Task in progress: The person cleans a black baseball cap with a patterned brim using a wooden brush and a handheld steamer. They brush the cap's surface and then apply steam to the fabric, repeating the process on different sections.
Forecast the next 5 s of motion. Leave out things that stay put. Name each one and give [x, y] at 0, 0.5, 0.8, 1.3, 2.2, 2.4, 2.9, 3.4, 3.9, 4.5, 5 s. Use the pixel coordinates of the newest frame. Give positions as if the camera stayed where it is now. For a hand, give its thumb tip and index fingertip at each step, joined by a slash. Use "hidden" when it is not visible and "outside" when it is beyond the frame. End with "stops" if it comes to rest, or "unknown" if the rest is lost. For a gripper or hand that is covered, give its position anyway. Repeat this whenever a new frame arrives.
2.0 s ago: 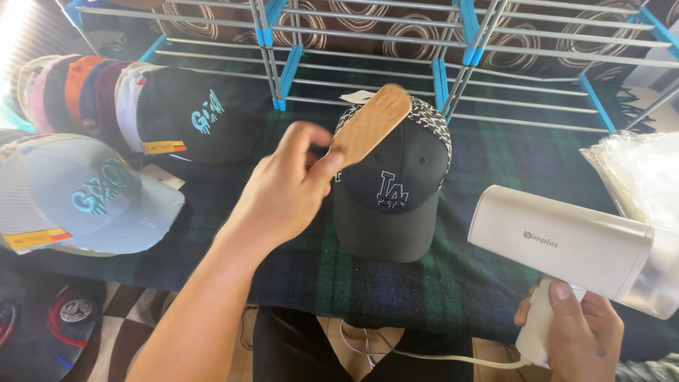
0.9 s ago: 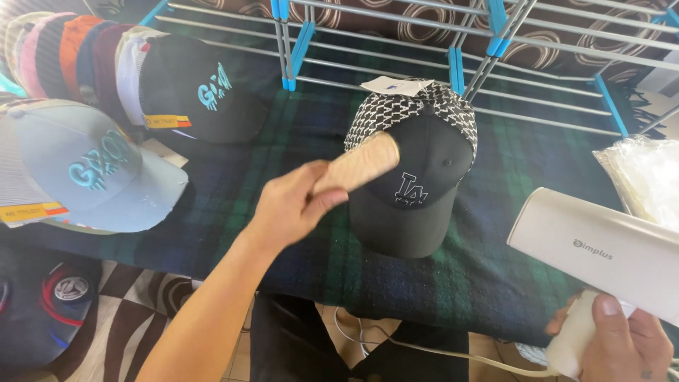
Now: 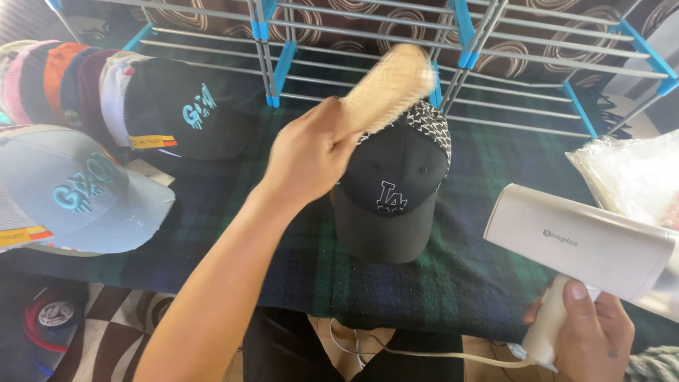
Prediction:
wooden brush: [380, 95] [438, 78] [432, 82] [429, 47] [308, 246] [310, 245] [313, 252] [319, 261] [310, 257] [314, 254] [317, 253]
white handheld steamer: [584, 246] [579, 241] [572, 238] [564, 232] [508, 225] [495, 225] [411, 200] [314, 202] [496, 239] [530, 162] [430, 86]
left hand: [352, 134]/[329, 135] [406, 95]/[410, 85] [391, 92]/[401, 88] [400, 71]/[396, 60] [346, 243]/[333, 247] [347, 242]/[334, 245] [326, 239]/[329, 239] [320, 245]/[342, 237] [322, 242]/[329, 236] [340, 246]/[331, 238] [342, 245]/[332, 236]
right hand: [571, 279]/[547, 288] [570, 272]/[545, 283] [562, 266]/[538, 282] [554, 263]/[536, 268] [514, 264]/[533, 309] [500, 263]/[508, 291] [423, 253]/[484, 265] [353, 241]/[371, 224] [510, 285]/[513, 292] [520, 217]/[548, 271] [433, 130]/[463, 112]

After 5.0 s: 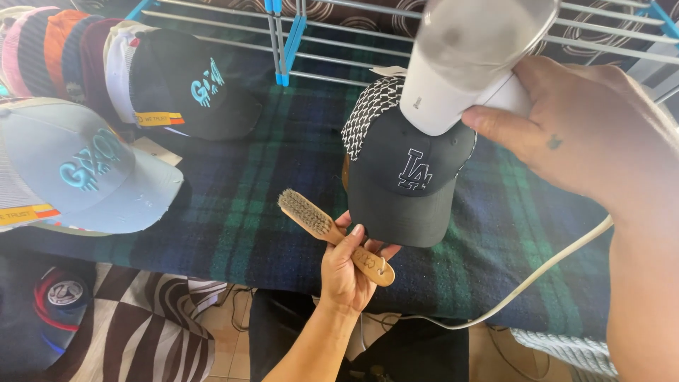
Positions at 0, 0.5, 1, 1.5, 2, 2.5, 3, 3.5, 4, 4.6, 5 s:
wooden brush: [334, 236] [334, 236] [331, 239] [332, 236] [336, 239] [334, 238] [334, 237] [331, 237] [341, 199] [439, 235] [475, 194]
white handheld steamer: [472, 62] [364, 177] [383, 190] [511, 74] [477, 182] [580, 162] [550, 159] [516, 213] [601, 243] [618, 257] [605, 212]
left hand: [360, 228]/[350, 220] [360, 228]/[348, 213] [357, 232]/[342, 229] [358, 229]/[348, 216] [360, 230]/[351, 217] [358, 229]/[348, 216] [357, 229]/[348, 216] [356, 227]/[345, 215] [337, 233]/[310, 182] [406, 245]/[430, 223] [418, 219]/[448, 180]
right hand: [473, 110]/[503, 92] [407, 216]/[428, 141] [409, 243]/[421, 214] [498, 133]/[517, 101] [486, 230]/[521, 241] [554, 211]/[548, 249] [537, 195]/[527, 207] [507, 248]/[501, 289] [592, 272]/[561, 268] [606, 283]/[573, 284] [596, 241]/[571, 244]

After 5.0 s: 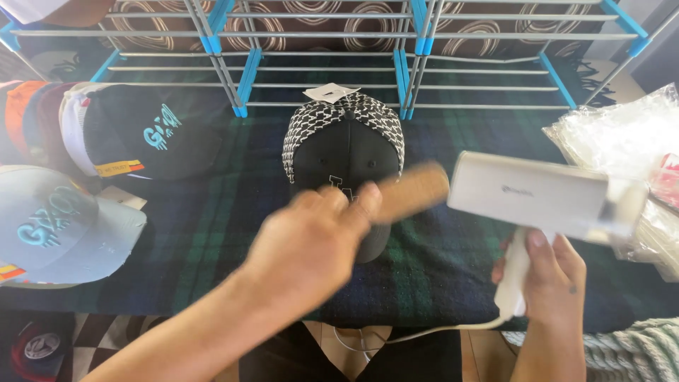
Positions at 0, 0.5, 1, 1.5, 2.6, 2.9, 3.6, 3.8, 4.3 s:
wooden brush: [395, 199] [313, 129] [314, 131] [308, 133] [294, 148] [292, 149] [276, 74] [265, 86] [276, 120]
white handheld steamer: [541, 198] [450, 65] [444, 92] [468, 120] [401, 31] [408, 52] [480, 57] [458, 67] [427, 78]
left hand: [342, 232]/[368, 190] [287, 160]/[290, 122] [286, 161]/[288, 124] [280, 164]/[280, 126] [265, 187]/[268, 146] [263, 187]/[266, 147] [273, 106]/[261, 112] [282, 113]/[283, 113] [292, 141]/[299, 141]
right hand: [533, 229]/[518, 234] [458, 96]/[457, 116] [451, 104]/[457, 133] [474, 146]/[464, 171] [426, 43]/[428, 59] [428, 59]/[427, 81] [491, 80]/[465, 99] [477, 94]/[437, 100] [449, 101]/[412, 106]

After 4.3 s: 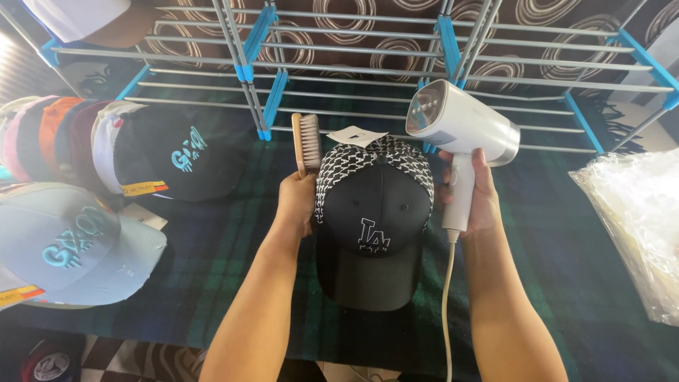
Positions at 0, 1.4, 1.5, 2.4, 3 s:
wooden brush: [304, 154] [312, 66] [323, 97] [398, 221] [385, 213]
white handheld steamer: [463, 125] [478, 80] [472, 71] [410, 84] [491, 85]
left hand: [320, 175]/[326, 175] [340, 118]/[334, 106] [350, 148]/[337, 141] [366, 223]/[371, 211] [361, 223]/[372, 205]
right hand: [484, 150]/[445, 151] [499, 100]/[528, 124] [493, 87]/[491, 93] [425, 86]/[442, 108] [508, 106]/[497, 124]

